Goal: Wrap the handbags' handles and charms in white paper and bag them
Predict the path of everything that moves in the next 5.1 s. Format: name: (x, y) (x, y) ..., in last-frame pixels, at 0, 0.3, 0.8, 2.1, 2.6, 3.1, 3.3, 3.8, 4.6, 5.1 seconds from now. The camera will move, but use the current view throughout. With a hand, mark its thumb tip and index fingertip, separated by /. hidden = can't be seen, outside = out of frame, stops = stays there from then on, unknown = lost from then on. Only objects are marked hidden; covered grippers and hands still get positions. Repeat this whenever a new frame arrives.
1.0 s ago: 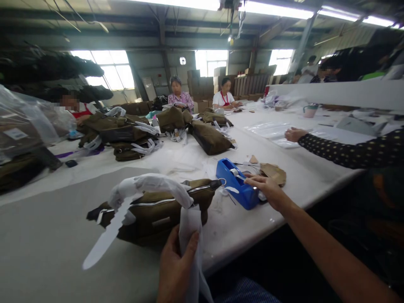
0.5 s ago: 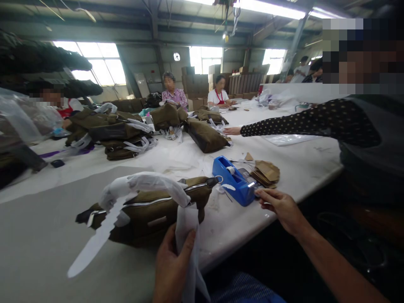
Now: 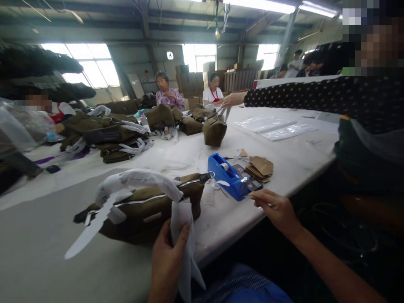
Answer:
white paper strap wrap: (183, 234) (187, 235) (189, 234) (188, 236) (188, 233) (191, 242) (189, 243) (190, 240) (189, 242) (191, 238)
left hand: (190, 223)/(183, 218) (189, 225)/(185, 218) (188, 228)/(185, 219) (190, 227)/(188, 221) (196, 223)/(190, 224) (195, 260)/(190, 247) (197, 260)/(187, 250) (195, 259)/(185, 248) (194, 254)/(185, 246) (196, 258)/(187, 245)
right hand: (255, 199)/(249, 198) (220, 221)/(214, 222) (185, 211)/(196, 216) (201, 249)/(195, 239) (199, 267)/(195, 265) (195, 258)/(198, 260) (215, 226)/(210, 224) (236, 174)/(235, 177) (251, 192)/(251, 192) (204, 255)/(204, 259)

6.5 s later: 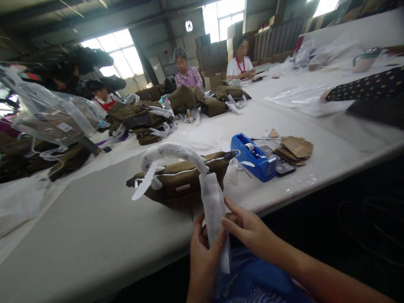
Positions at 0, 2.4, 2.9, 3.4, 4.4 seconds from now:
olive handbag with wrapped handles: (181, 183) hidden (198, 170) stops
white paper strap wrap: (215, 215) (217, 140) stops
brown hang tag with barcode label: hidden (294, 142) (299, 137) (330, 145) (245, 200)
right hand: (220, 221)/(214, 200) (288, 128)/(285, 129) (287, 124)/(283, 127) (322, 125)/(315, 131) (239, 181)/(233, 184)

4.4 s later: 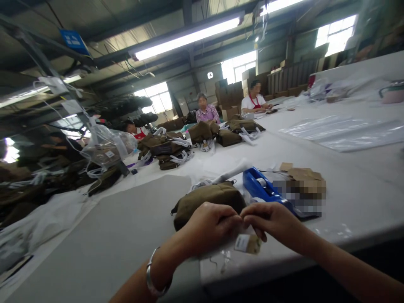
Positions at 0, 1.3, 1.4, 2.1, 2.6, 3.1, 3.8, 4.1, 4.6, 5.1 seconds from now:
olive handbag with wrapped handles: (207, 202) (211, 220) (214, 223) (217, 246) (213, 235) stops
white paper strap wrap: (229, 173) (256, 199) (260, 203) (258, 226) stops
brown hang tag with barcode label: (247, 244) (253, 257) (252, 251) (240, 249) (230, 247) (216, 238) (208, 239) (205, 239) (199, 240) (198, 246)
left hand: (241, 219)/(241, 231) (186, 195)/(182, 186) (184, 202)/(181, 191) (187, 225)/(195, 211) (171, 210)/(176, 205) (196, 234)/(200, 225) (195, 227)/(200, 220) (190, 224)/(195, 218) stops
right hand: (242, 222)/(238, 224) (240, 231)/(239, 232) (244, 238)/(243, 235) (204, 224)/(197, 221) (201, 223)/(193, 208) (207, 223)/(199, 216) (202, 218)/(198, 217) (201, 217)/(199, 217) (208, 212)/(200, 208) (204, 224)/(197, 220)

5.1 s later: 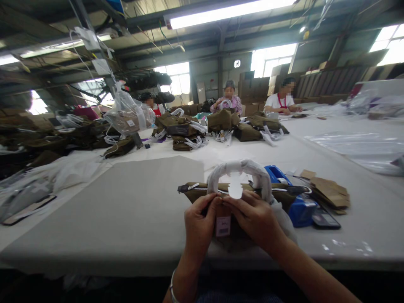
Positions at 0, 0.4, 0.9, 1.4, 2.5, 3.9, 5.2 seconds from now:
olive handbag with wrapped handles: (237, 214) (237, 214) (237, 214) (237, 214) (237, 214) (241, 222) (234, 231)
white paper strap wrap: (284, 222) (284, 222) (284, 222) (284, 222) (284, 222) (305, 230) (288, 204)
brown hang tag with barcode label: (223, 221) (238, 220) (236, 214) (233, 216) (230, 220) (226, 197) hidden
left hand: (219, 199)/(221, 196) (225, 202)/(227, 197) (223, 200)/(226, 195) (223, 203)/(222, 196) (221, 204)/(220, 196) (217, 192)/(217, 177) (231, 210)/(229, 198)
right hand: (231, 202)/(223, 198) (229, 201)/(225, 197) (235, 194)/(229, 195) (233, 197)/(228, 195) (228, 199)/(226, 201) (249, 188)/(242, 176) (243, 212)/(236, 200)

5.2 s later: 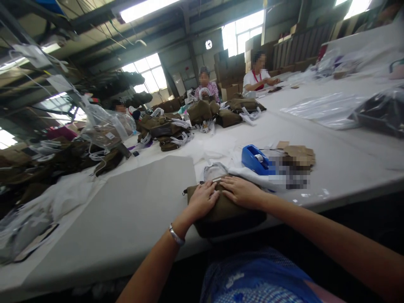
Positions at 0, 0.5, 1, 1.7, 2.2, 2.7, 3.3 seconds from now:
olive handbag with wrapped handles: (226, 210) (214, 206) (246, 174) (291, 129) stops
white paper strap wrap: (259, 178) (257, 169) hidden hidden hidden hidden hidden
olive handbag with wrapped handles: (168, 130) (168, 130) (168, 130) (168, 130) (160, 129) (170, 122) (204, 159)
right hand: (225, 194)/(220, 185) (257, 198)/(251, 186) unknown

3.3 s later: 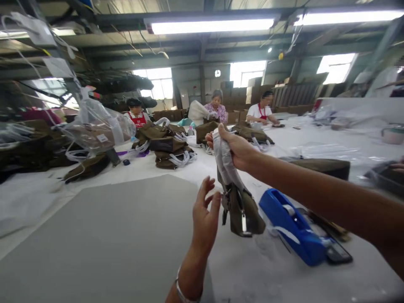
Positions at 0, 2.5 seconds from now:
olive handbag with wrapped handles: (240, 209) outside
right hand: (217, 119)/(209, 135) (299, 252)/(288, 253)

